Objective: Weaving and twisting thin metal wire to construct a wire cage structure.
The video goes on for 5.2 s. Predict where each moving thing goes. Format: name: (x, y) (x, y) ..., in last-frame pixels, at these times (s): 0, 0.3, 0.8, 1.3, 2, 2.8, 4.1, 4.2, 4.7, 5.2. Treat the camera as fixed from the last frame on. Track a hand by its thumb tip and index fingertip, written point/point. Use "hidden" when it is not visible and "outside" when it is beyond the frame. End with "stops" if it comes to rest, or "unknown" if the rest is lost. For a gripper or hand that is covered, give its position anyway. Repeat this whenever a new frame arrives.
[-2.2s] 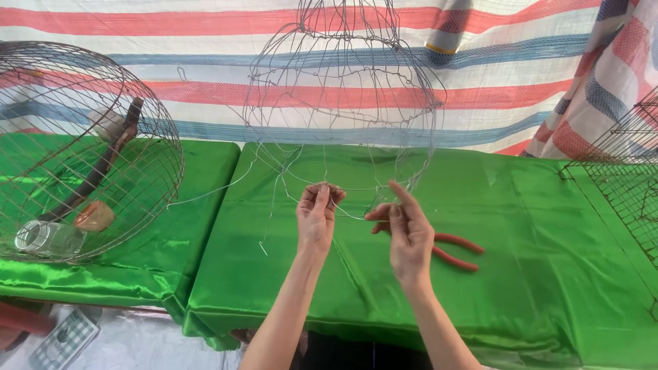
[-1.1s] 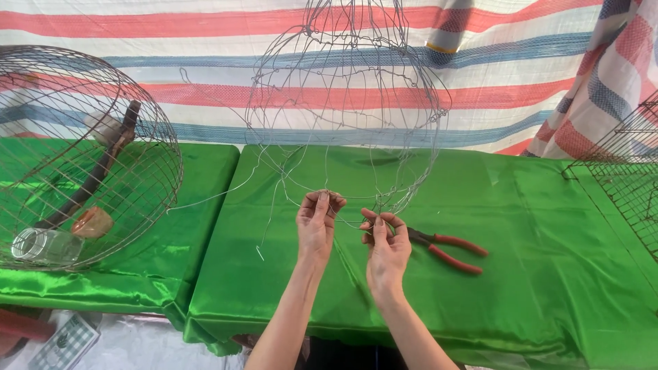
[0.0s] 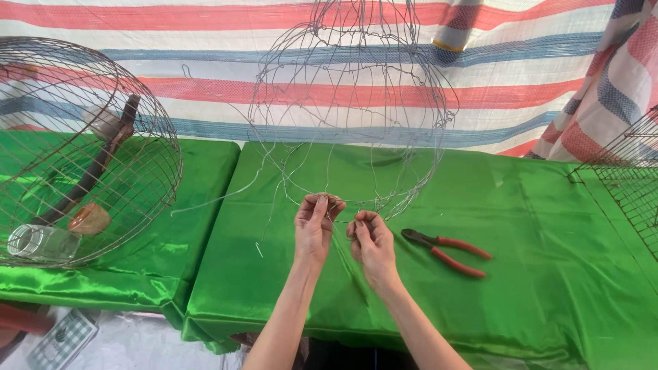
left hand: (324, 198)/(322, 200) (324, 192)/(323, 194) (332, 198)/(332, 200) (340, 197)/(337, 199) (344, 197)/(345, 199) (345, 197)/(349, 200) (349, 200)/(351, 202) (349, 199)/(349, 199) (352, 201)/(349, 200) (352, 193)/(352, 198)
right hand: (359, 222)/(358, 216) (365, 222)/(368, 212) (353, 215)/(351, 207) (357, 209)/(344, 220) (372, 184)/(366, 195) (353, 166)/(347, 168) (355, 186)/(351, 183) (353, 192)/(348, 190) (329, 245)/(325, 241) (369, 167)/(358, 170)

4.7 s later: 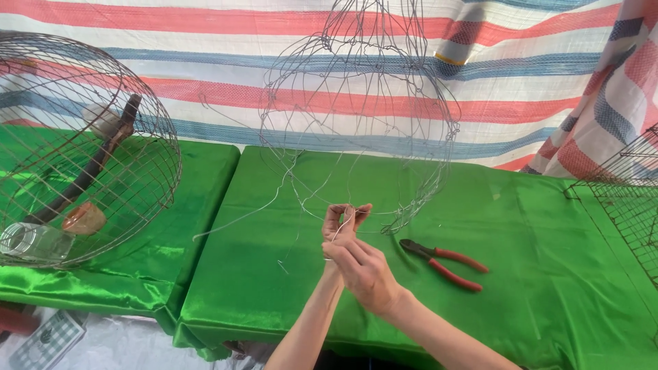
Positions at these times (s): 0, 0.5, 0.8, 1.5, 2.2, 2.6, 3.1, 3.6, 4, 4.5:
left hand: (353, 211)/(350, 209) (354, 202)/(353, 207) (354, 208)/(353, 209) (365, 218)/(363, 212) (366, 223)/(360, 202) (367, 208)/(362, 188) (367, 207)/(358, 180) (369, 209)/(363, 189) (361, 202)/(365, 201) (366, 212)/(365, 187)
right hand: (329, 254)/(325, 250) (374, 179)/(363, 181) (330, 258)/(322, 261) (371, 276)/(348, 258) (372, 211)/(366, 206) (375, 199)/(367, 190) (368, 198)/(363, 191) (369, 170)/(371, 161) (359, 178)/(358, 175) (388, 152)/(396, 142)

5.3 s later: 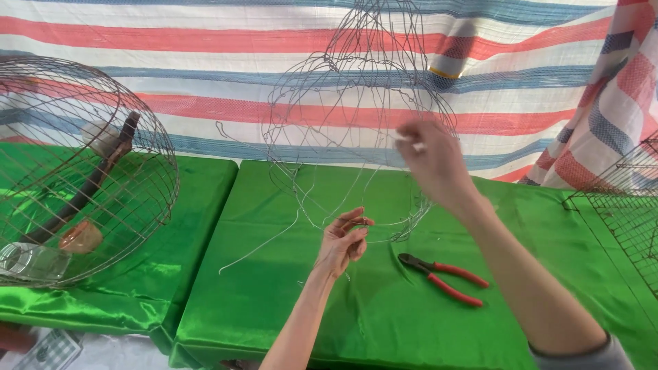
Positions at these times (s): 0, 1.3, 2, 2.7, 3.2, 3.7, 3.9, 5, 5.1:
left hand: (365, 231)/(362, 210) (370, 233)/(365, 210) (370, 233)/(368, 219) (371, 233)/(370, 224) (366, 236)/(370, 222) (365, 223)/(370, 214) (362, 224)/(366, 223) (355, 216)/(365, 215) (353, 216)/(365, 216)
right hand: (403, 145)/(400, 132) (383, 181)/(373, 204) (398, 188)/(378, 183) (410, 165)/(390, 183) (415, 186)/(399, 186) (423, 224)/(417, 208) (423, 226)/(416, 210) (422, 246)/(419, 230) (417, 250)/(412, 237)

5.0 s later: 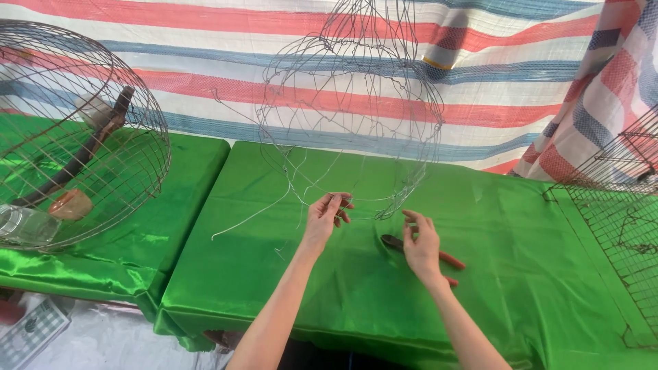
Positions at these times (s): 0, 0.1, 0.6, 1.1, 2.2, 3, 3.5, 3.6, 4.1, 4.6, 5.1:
right hand: (405, 230)/(403, 214) (401, 234)/(396, 222) (400, 233)/(394, 228) (400, 190)/(391, 185) (403, 182)/(403, 190) (412, 160)/(397, 173) (414, 147)/(405, 170) (412, 148)/(406, 171) (413, 147)/(410, 170) (449, 163)/(442, 162) (422, 160)/(412, 174)

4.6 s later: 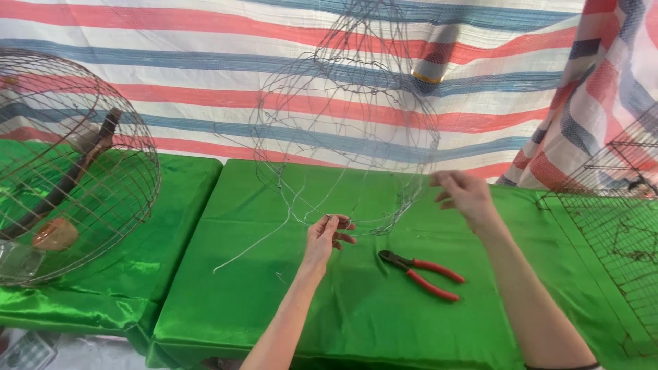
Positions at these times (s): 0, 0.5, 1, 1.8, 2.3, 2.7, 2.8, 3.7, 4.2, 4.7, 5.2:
left hand: (335, 218)/(347, 221) (334, 218)/(345, 221) (335, 219)/(347, 222) (335, 218)/(347, 222) (335, 220)/(348, 222) (336, 219)/(348, 222) (337, 218)/(349, 221) (351, 228)/(354, 215) (359, 226)/(359, 215) (354, 230)/(359, 225) (348, 232)/(334, 224)
right hand: (443, 179)/(436, 177) (416, 176)/(406, 190) (417, 175)/(410, 193) (420, 176)/(411, 187) (450, 174)/(437, 173) (434, 182)/(426, 178) (428, 189)/(426, 178) (361, 225)/(358, 218) (359, 219)/(359, 212) (359, 221)/(360, 215) (362, 214)/(362, 208)

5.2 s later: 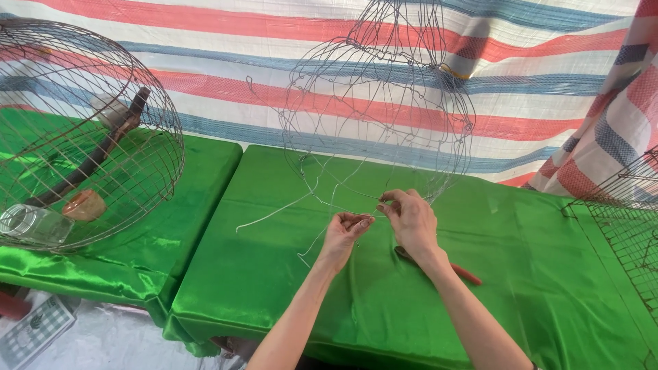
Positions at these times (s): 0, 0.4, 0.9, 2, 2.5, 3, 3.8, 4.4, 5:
left hand: (367, 222)/(353, 214) (368, 220)/(360, 207) (369, 220)/(362, 203) (370, 212)/(363, 207) (357, 222)/(357, 214) (374, 215)/(375, 210) stops
right hand: (383, 205)/(384, 199) (390, 208)/(390, 189) (373, 217)/(372, 206) (365, 215)/(367, 204) (366, 215)/(367, 206) (369, 215)/(367, 211) (366, 212)/(366, 210) (373, 223)/(373, 216) (370, 217)/(368, 217)

